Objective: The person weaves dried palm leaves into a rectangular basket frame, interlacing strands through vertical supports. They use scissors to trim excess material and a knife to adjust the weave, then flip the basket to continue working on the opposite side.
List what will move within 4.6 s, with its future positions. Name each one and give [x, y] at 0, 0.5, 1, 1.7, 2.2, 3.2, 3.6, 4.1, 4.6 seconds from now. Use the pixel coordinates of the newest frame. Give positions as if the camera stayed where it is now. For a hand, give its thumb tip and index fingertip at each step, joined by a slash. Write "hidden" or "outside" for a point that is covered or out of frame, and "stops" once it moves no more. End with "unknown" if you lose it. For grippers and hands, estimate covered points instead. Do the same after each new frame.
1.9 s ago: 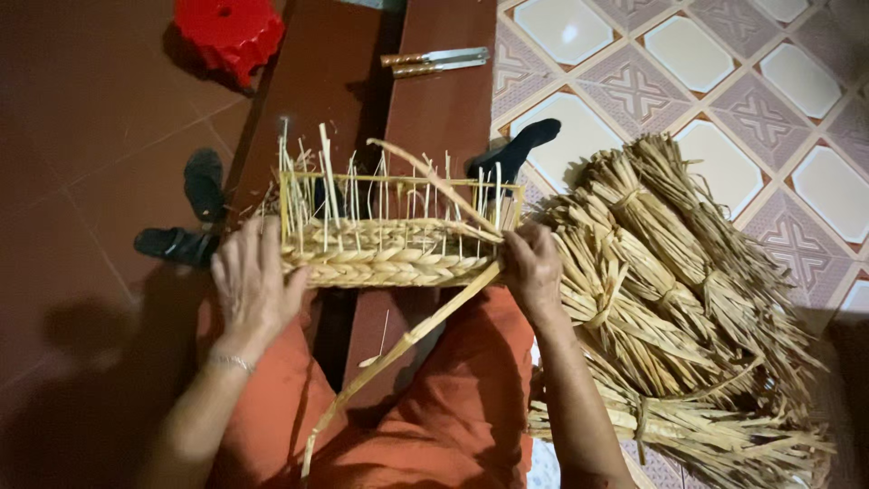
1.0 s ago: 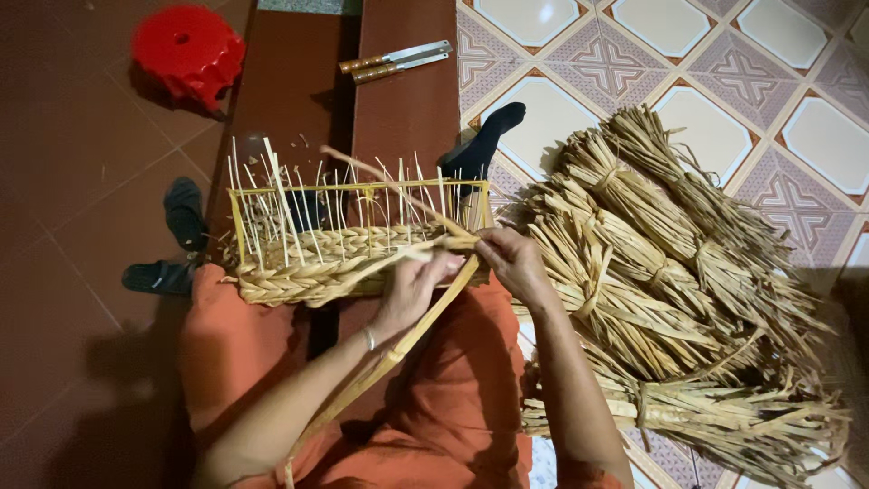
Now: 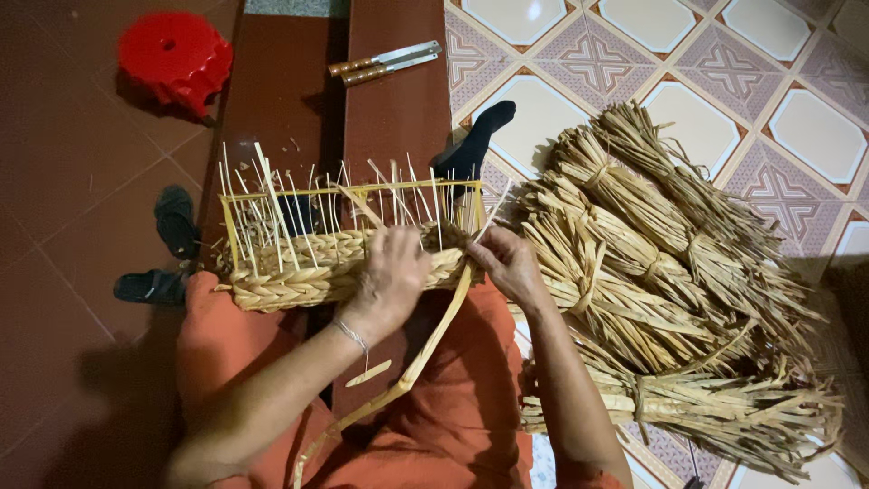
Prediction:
long dried palm leaf strand: [405, 383] [392, 386] [438, 396] [420, 392] [314, 311] [286, 310] [294, 313] [295, 313] [305, 342]
left hand: [428, 262]/[421, 254] [384, 292]/[374, 285] [241, 285]/[238, 283] [405, 342]/[450, 333] [405, 266]/[407, 246] [369, 278]/[373, 277] [391, 298]/[431, 287] [421, 267]/[424, 256] [422, 248]/[423, 247]
right hand: [471, 246]/[474, 248] [465, 244]/[469, 249] [463, 234]/[464, 238] [465, 241]/[474, 223] [459, 266]/[449, 254] [451, 249]/[451, 249] [439, 246]/[442, 230] [444, 266]/[437, 251] [446, 250]/[449, 245]

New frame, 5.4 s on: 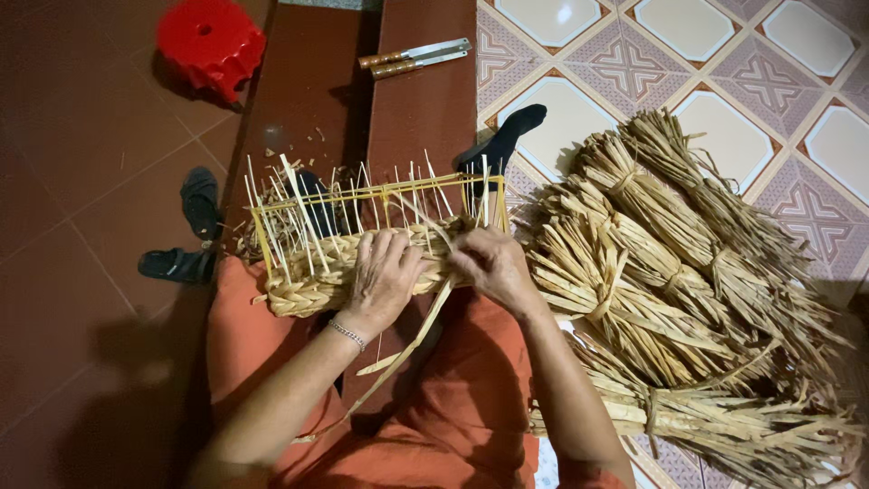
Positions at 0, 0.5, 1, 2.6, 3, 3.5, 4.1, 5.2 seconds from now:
woven rectangular basket frame: [377, 246] [379, 245] [375, 244] [383, 254] [381, 254] [384, 254] [364, 221] [354, 208]
long dried palm leaf strand: [401, 359] [402, 356] [402, 355] [381, 371] [384, 368] [392, 364] hidden hidden
dried palm leaf strand: hidden hidden hidden [291, 345] [280, 308] [342, 319] hidden hidden
left hand: [426, 266]/[415, 253] [431, 271]/[429, 243] [419, 263]/[408, 271] [99, 330]/[152, 262] [380, 266]/[382, 266] [446, 264]/[449, 261] [377, 250]/[384, 229] [397, 227]/[393, 212]
right hand: [453, 260]/[458, 249] [455, 255]/[454, 245] [452, 229]/[458, 233] [463, 283]/[459, 271] [456, 264]/[460, 258] [460, 263]/[462, 257] [425, 236]/[415, 213] [419, 221]/[423, 213]

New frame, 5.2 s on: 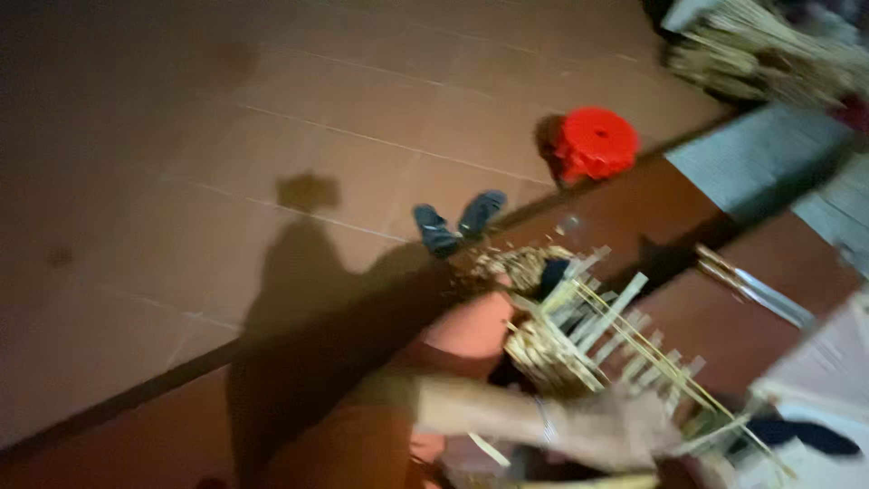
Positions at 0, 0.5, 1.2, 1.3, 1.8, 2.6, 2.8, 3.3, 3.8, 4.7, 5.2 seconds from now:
woven rectangular basket frame: [631, 380] [625, 421] [628, 434] [629, 433] [622, 430] [627, 435] [624, 433] [630, 437] [625, 433] [622, 432] [618, 435]
dried palm leaf strand: hidden outside [635, 470] [628, 475] [596, 419] [543, 386] [475, 433] hidden hidden hidden hidden
left hand: [651, 437]/[660, 424] [578, 429]/[559, 433] [584, 442]/[605, 446] [596, 431]/[622, 437] [627, 466]/[655, 451] [610, 488]/[637, 473] [588, 402]/[597, 411] [512, 385]/[519, 365] [568, 475]/[576, 448] [623, 426]/[646, 393] [598, 422]/[627, 411]
right hand: [669, 454]/[676, 450] [676, 484]/[681, 488] outside/[660, 483] outside/[659, 484] outside/[656, 481] [642, 478]/[641, 466] [637, 464]/[638, 475] [646, 455]/[685, 459] [639, 467]/[642, 450] [629, 445]/[630, 435] [626, 457]/[649, 449]

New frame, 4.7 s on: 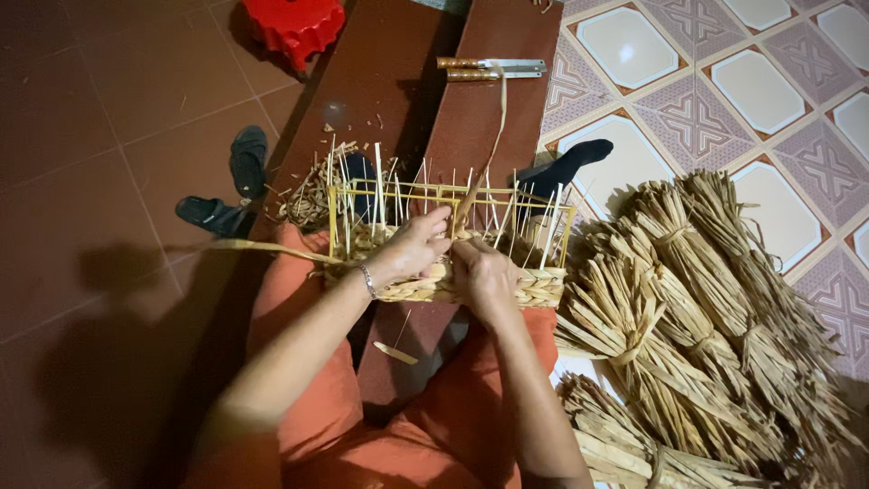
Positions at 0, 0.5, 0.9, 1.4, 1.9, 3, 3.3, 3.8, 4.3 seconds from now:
left hand: [445, 246]/[446, 207] [431, 257]/[442, 232] [431, 279]/[430, 248] [401, 267]/[403, 281] [350, 276]/[338, 249] [423, 251]/[424, 250] [426, 296]/[424, 277] [365, 289]/[371, 269] [380, 272]/[377, 268]
right hand: [457, 254]/[454, 247] [462, 264]/[471, 245] [573, 277]/[575, 267] [563, 276]/[561, 265] [495, 277]/[497, 270] [446, 257]/[443, 253] [433, 260]/[429, 258] [431, 253]/[440, 237] [429, 291]/[411, 259]

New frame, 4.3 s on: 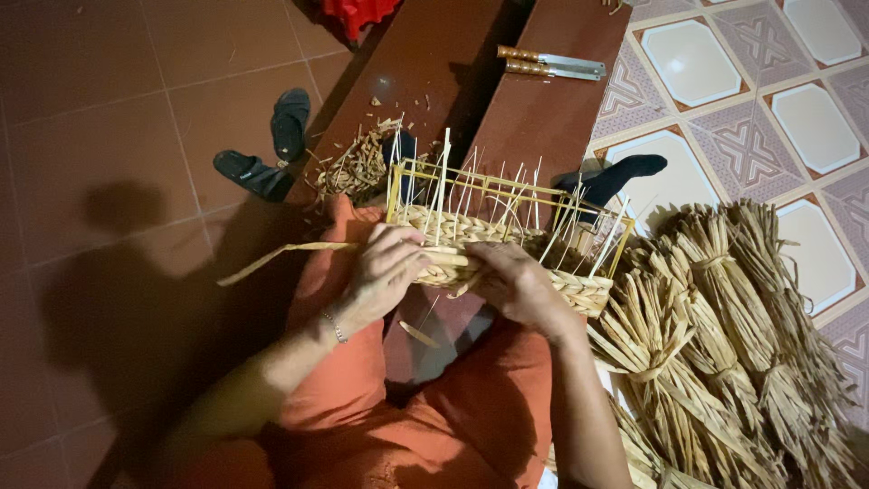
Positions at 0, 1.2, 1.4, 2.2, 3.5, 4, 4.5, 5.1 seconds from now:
dried palm leaf strand: hidden hidden hidden hidden [314, 300] [362, 227] [357, 224] [408, 246]
left hand: [430, 259]/[427, 255] [405, 247]/[397, 243] [402, 251]/[393, 246] [385, 231]/[382, 227] [183, 159]/[198, 145] [457, 258]/[455, 250] [454, 258]/[452, 253] [389, 237]/[399, 224]
right hand: [479, 286]/[467, 252] [456, 248]/[463, 254] [459, 240]/[466, 243] [601, 411]/[607, 408] [474, 260]/[478, 242] [465, 273]/[467, 265] [471, 251]/[477, 250] [457, 281]/[454, 250]

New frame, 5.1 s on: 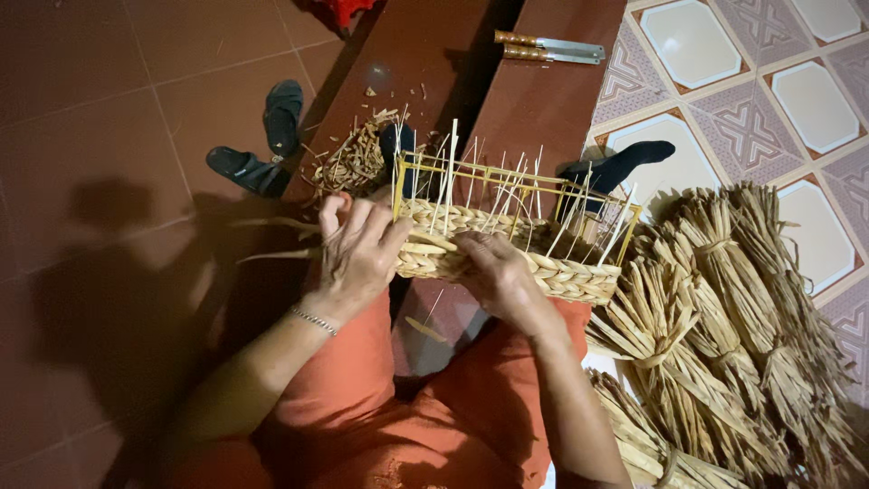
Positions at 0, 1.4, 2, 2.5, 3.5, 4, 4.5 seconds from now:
left hand: [395, 233]/[405, 220] [396, 236]/[391, 224] [408, 296]/[383, 254] [434, 243]/[435, 231] [408, 236]/[402, 191] [401, 276]/[381, 242] [397, 224]/[403, 215]
right hand: [465, 275]/[461, 244] [454, 232]/[455, 235] [443, 233]/[450, 214] [451, 236]/[447, 245] [436, 222]/[441, 231] [428, 218]/[431, 201] [433, 222]/[430, 226]

